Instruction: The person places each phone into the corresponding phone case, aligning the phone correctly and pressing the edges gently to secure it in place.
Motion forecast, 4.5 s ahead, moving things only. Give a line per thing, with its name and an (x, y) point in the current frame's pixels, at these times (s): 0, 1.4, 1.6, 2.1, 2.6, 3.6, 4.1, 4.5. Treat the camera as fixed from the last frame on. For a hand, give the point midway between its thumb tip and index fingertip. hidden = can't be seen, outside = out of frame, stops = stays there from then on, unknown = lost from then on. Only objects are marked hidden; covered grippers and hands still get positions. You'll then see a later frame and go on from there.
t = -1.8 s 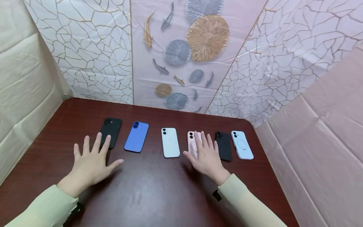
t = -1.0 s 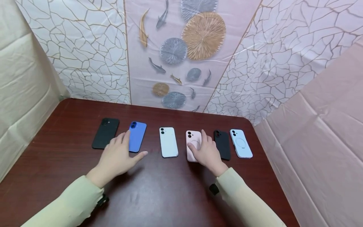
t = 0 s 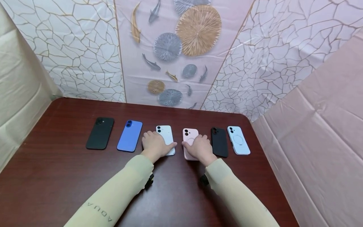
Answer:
white phone: (165, 140) (163, 137) (164, 137) (168, 139) (155, 142) (136, 139) stops
pink phone case with ring: (191, 144) (191, 143) (191, 143) (191, 143) (191, 145) (178, 140) (174, 139) (169, 138)
left hand: (169, 140) (164, 142) (165, 141) (166, 138) (155, 140) (136, 138) (135, 138) (138, 138)
right hand: (196, 141) (195, 141) (196, 139) (200, 135) (200, 136) (187, 131) (184, 130) (178, 129)

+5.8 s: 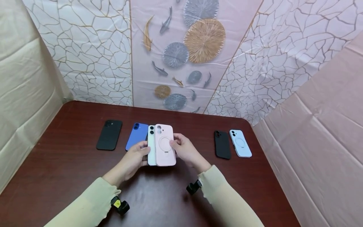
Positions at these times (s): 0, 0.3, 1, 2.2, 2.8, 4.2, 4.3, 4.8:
pink phone case with ring: (165, 145) (161, 146) (159, 147) (162, 148) (163, 151) (161, 156) stops

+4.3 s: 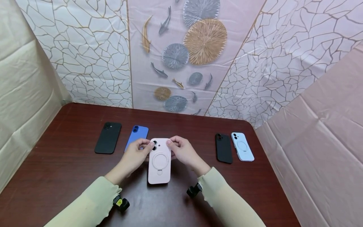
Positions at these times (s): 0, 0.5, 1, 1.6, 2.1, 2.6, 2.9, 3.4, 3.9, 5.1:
pink phone case with ring: (160, 161) (158, 161) (158, 161) (159, 161) (159, 162) (160, 161) (161, 158) (162, 158) (161, 157) (159, 149)

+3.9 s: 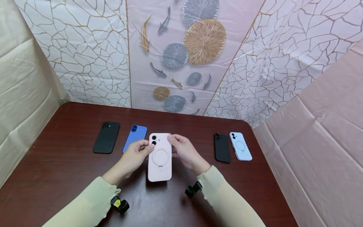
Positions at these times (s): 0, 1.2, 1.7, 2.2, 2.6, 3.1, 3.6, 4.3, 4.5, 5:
pink phone case with ring: (160, 157) (158, 148) (158, 147) (160, 142) (159, 142) (158, 137) (160, 138) (165, 146) (164, 146) (162, 151)
left hand: (158, 145) (156, 144) (156, 143) (160, 149) (158, 149) (158, 144) (159, 145) (164, 151) (164, 150) (161, 148)
right hand: (170, 138) (169, 144) (168, 150) (170, 145) (168, 145) (169, 151) (170, 152) (174, 145) (174, 146) (173, 149)

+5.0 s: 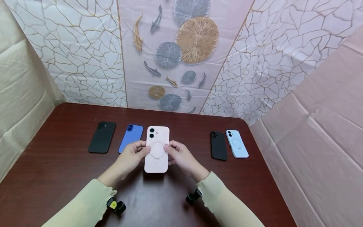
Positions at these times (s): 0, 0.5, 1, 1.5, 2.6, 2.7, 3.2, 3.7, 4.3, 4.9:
pink phone case with ring: (157, 149) (156, 156) (154, 151) (149, 154) (162, 141) (162, 141) (160, 147) stops
left hand: (156, 146) (155, 153) (153, 147) (144, 137) (159, 159) (159, 159) (156, 145) stops
right hand: (167, 147) (168, 139) (165, 137) (159, 146) (172, 136) (172, 136) (168, 141) (169, 143) (168, 143) (166, 143)

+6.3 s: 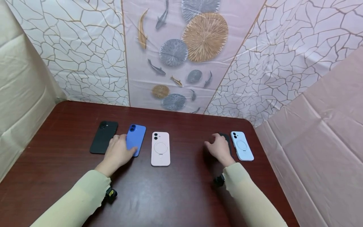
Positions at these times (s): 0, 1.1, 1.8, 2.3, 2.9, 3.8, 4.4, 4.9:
blue phone: (133, 140) (135, 139) (136, 140) (138, 139) (136, 143) (154, 144) (156, 148) (153, 149)
black phone case: (224, 145) (222, 146) (221, 143) (219, 142) (209, 146) (177, 142) (167, 148) (163, 148)
left hand: (135, 141) (137, 143) (136, 145) (137, 143) (134, 142) (153, 150) (159, 151) (160, 152)
right hand: (212, 137) (225, 146) (225, 143) (224, 141) (216, 141) (186, 138) (177, 143) (174, 144)

